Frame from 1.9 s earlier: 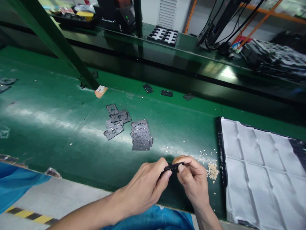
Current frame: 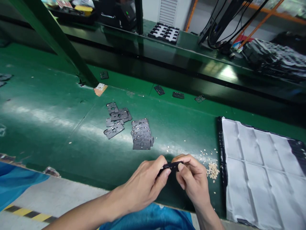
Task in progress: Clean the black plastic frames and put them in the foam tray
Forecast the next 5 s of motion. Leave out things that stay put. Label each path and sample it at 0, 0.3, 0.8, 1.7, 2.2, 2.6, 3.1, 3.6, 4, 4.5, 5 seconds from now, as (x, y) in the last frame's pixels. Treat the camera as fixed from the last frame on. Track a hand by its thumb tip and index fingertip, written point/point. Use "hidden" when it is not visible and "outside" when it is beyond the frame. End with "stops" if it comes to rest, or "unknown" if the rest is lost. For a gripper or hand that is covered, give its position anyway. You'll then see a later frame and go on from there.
black plastic frame: (172, 166) (172, 165) (171, 165) (166, 165) (166, 165) (168, 165) (168, 165) (168, 165) (168, 164) (171, 156) (175, 161)
left hand: (168, 169)/(163, 178) (168, 168)/(162, 177) (167, 168)/(162, 177) (157, 158)/(155, 170) (157, 158)/(154, 169) (160, 160)/(156, 169) (159, 157)/(155, 169) (159, 158)/(154, 168) (160, 162)/(155, 168) (166, 158)/(164, 163) (170, 160)/(166, 170)
right hand: (179, 161)/(175, 166) (179, 162)/(174, 165) (179, 161)/(174, 165) (173, 167)/(169, 166) (173, 168)/(169, 167) (174, 166)/(171, 167) (174, 168)/(169, 167) (174, 167)/(170, 166) (174, 166)/(172, 168) (180, 158)/(175, 158) (184, 156)/(180, 157)

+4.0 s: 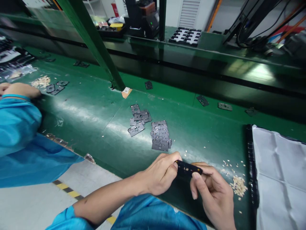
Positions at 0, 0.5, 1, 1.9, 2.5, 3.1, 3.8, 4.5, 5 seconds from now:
black plastic frame: (188, 169) (191, 161) (195, 167) (195, 169) (190, 167) (190, 167) (188, 166) (188, 167) (187, 168)
left hand: (179, 165)/(175, 170) (186, 162)/(184, 167) (190, 165)/(186, 175) (187, 165)/(183, 177) (182, 159)/(178, 171) (181, 158)/(178, 170) (181, 155)/(175, 168) (181, 159)/(176, 171) (180, 158)/(178, 171)
right hand: (195, 172)/(192, 173) (200, 164)/(195, 163) (206, 164)/(200, 164) (205, 166)/(202, 171) (201, 168)/(196, 168) (199, 169)/(196, 169) (197, 165)/(192, 164) (198, 166)/(192, 165) (197, 168)/(192, 166)

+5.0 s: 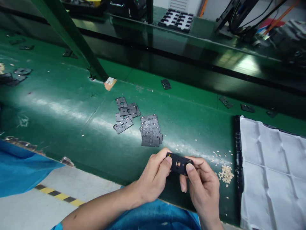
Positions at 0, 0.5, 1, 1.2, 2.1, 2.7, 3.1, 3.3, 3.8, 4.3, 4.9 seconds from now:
black plastic frame: (179, 164) (178, 165) (178, 166) (177, 166) (177, 168) (176, 168) (182, 163) (181, 163) (187, 168) (190, 168) (188, 171)
left hand: (171, 155)/(169, 168) (171, 155)/(170, 169) (169, 154)/(170, 168) (169, 154)/(169, 168) (167, 154)/(167, 168) (170, 161)/(167, 170) (161, 149)/(166, 179) (158, 151)/(156, 186) (167, 174)/(161, 188) (180, 163)/(180, 184) (182, 168)/(174, 183)
right hand: (189, 163)/(184, 161) (189, 165)/(184, 163) (187, 166)/(183, 165) (186, 168)/(182, 166) (184, 169)/(182, 171) (184, 165)/(179, 163) (190, 160)/(187, 159) (189, 161)/(186, 159) (197, 166)/(192, 162) (201, 167)/(194, 165) (199, 164)/(194, 170)

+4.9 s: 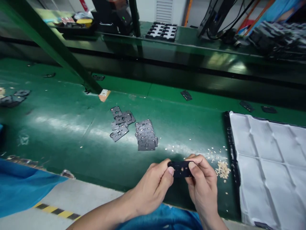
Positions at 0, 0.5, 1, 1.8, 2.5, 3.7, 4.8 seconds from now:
black plastic frame: (181, 169) (173, 168) (157, 165) (149, 147) (153, 152) hidden hidden
stack of black plastic frames: (146, 135) (146, 135) (146, 135) (146, 135) (150, 145) (226, 226) hidden
left hand: (174, 166)/(168, 182) (165, 157)/(163, 173) (150, 161)/(151, 163) (147, 139)/(146, 123) (151, 145)/(153, 141) (224, 212)/(227, 211) outside
right hand: (191, 161)/(188, 167) (182, 165)/(179, 168) (163, 166)/(162, 160) (158, 171)/(157, 156) (165, 160)/(161, 149) outside/(188, 198) unknown

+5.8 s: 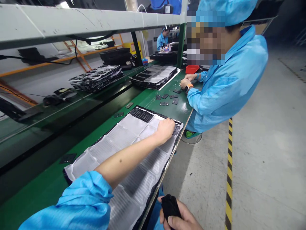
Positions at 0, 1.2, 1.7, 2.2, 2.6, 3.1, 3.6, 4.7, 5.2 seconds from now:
stack of black plastic frames: (171, 210) hidden hidden (177, 200) (171, 192) (176, 172) hidden (176, 165) (177, 155)
black plastic frame: hidden hidden hidden hidden hidden hidden (167, 147) (165, 124) hidden
left hand: (174, 130)/(172, 124) (159, 122)/(158, 118) (159, 123)/(158, 119) (152, 127)/(154, 127) (162, 128)/(160, 127) (171, 139)/(166, 141) (171, 147)/(162, 147) (169, 120)/(166, 120) (166, 126)/(160, 127)

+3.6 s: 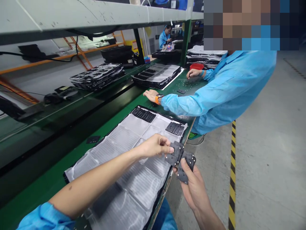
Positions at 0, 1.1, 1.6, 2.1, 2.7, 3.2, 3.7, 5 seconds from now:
stack of black plastic frames: hidden (183, 172) (185, 161) (181, 167) (180, 153) (179, 151) (179, 157) (175, 171)
black plastic frame: (175, 153) (170, 126) hidden hidden hidden hidden hidden hidden
black plastic frame: hidden hidden (170, 128) (163, 125) hidden hidden hidden hidden
black plastic frame: hidden hidden hidden hidden (169, 142) (163, 134) hidden (148, 142)
left hand: (179, 154)/(168, 152) (174, 122)/(170, 122) (171, 129)/(165, 129) (170, 119)/(168, 118) (173, 145)/(166, 141) (167, 130)/(164, 128) (167, 118)/(165, 118) (155, 138)/(149, 136)

